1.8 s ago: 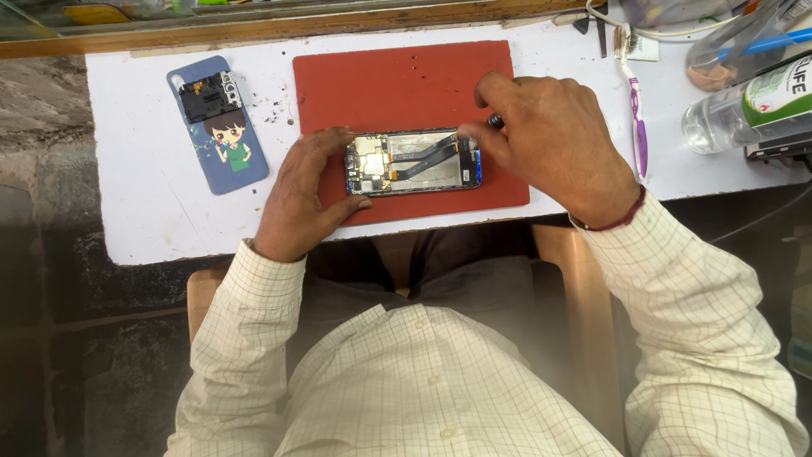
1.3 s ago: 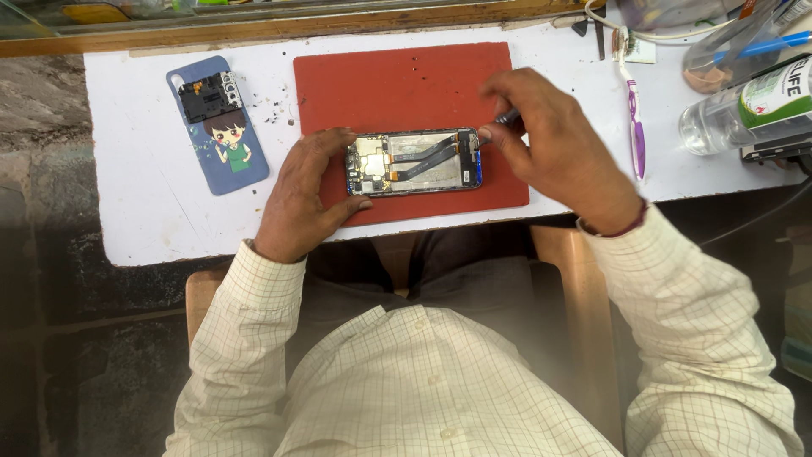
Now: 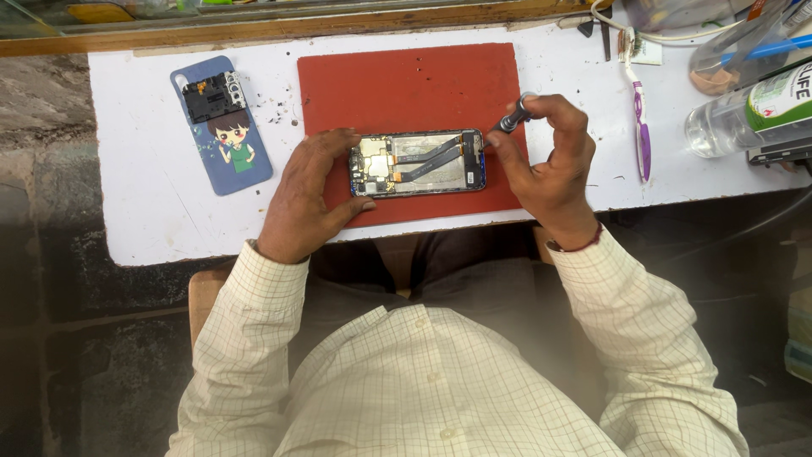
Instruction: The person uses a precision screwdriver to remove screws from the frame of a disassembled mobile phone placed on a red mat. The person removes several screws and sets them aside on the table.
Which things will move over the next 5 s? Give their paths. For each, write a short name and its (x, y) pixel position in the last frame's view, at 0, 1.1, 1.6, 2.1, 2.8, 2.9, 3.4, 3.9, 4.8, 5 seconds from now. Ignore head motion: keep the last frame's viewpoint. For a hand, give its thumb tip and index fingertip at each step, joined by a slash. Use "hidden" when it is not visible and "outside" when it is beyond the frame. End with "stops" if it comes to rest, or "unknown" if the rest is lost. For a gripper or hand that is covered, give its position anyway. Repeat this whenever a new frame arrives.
silver precision screwdriver: (510, 121) (505, 126) (509, 119) (504, 126) (505, 129) (504, 129) (516, 135) (544, 117) (553, 131) (541, 145)
left hand: (374, 207)/(355, 140) (374, 208)/(357, 140) (374, 209)/(356, 141) (374, 209)/(358, 142) (374, 209)/(358, 141) (374, 209)/(358, 141) (373, 210)/(357, 143) (427, 165)/(415, 132) (418, 73)/(399, 71) (412, 78)/(396, 76)
right hand: (490, 136)/(530, 100) (495, 136)/(525, 98) (490, 131)/(523, 87) (495, 135)/(522, 94) (491, 138)/(511, 99) (487, 141)/(514, 95) (508, 145)/(524, 106) (521, 124)/(578, 89) (534, 139)/(597, 105) (524, 156)/(576, 124)

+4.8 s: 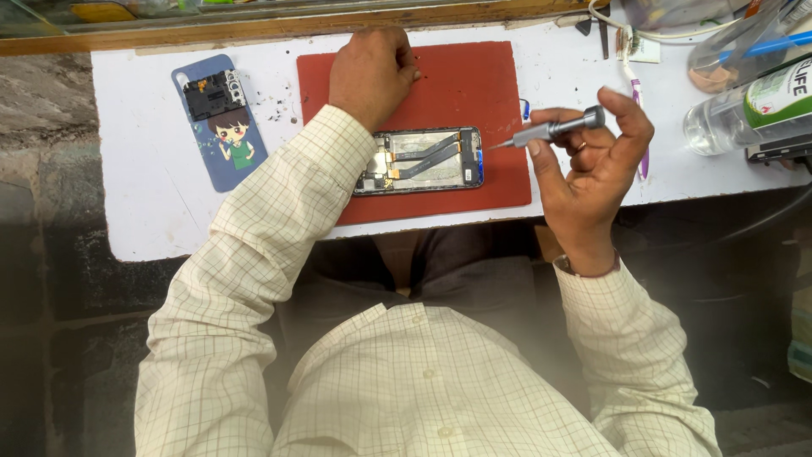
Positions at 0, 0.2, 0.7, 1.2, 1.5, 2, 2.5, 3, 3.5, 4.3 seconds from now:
silver precision screwdriver: (552, 129) (540, 144) (536, 143) (533, 144) (533, 146) (504, 143) (501, 143) (506, 149) (514, 144) (572, 160)
left hand: (417, 71)/(398, 69) (410, 76)/(395, 74) (374, 130)/(367, 126) (363, 156)/(353, 145) (359, 160)/(352, 148) (359, 163)/(351, 149) (357, 163)/(349, 147) (357, 164)/(349, 148) (358, 164)/(350, 149) (427, 179)/(431, 167)
right hand: (532, 138)/(596, 103) (523, 155)/(575, 123) (520, 153)/(565, 124) (517, 154)/(563, 119) (516, 155)/(557, 123) (490, 146)/(500, 124) (492, 152)/(499, 129) (489, 156)/(500, 139) (500, 155)/(509, 133) (553, 163)/(592, 141)

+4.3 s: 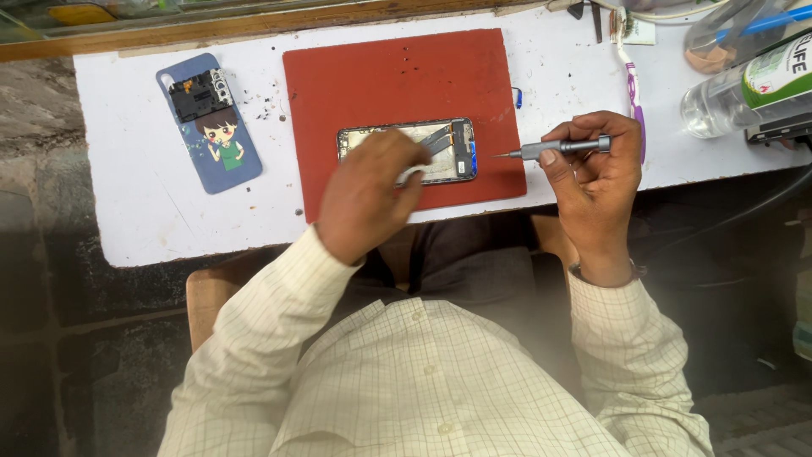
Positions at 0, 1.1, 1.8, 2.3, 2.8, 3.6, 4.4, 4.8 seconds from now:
silver precision screwdriver: (560, 149) (575, 159) (529, 170) (524, 159) (509, 140) (498, 141) (520, 130) (486, 143)
left hand: (414, 174)/(417, 162) (474, 152)/(481, 149) (378, 192)/(358, 118) (379, 197)/(356, 131) (379, 201)/(354, 128) (378, 200)/(353, 128) (375, 196)/(346, 129) (374, 197)/(346, 131)
right hand: (541, 152)/(579, 128) (557, 156)/(598, 133) (503, 173)/(518, 131) (489, 169)/(511, 119) (480, 159)/(493, 107) (479, 151)/(486, 116) (492, 137)/(506, 106) (474, 152)/(481, 121)

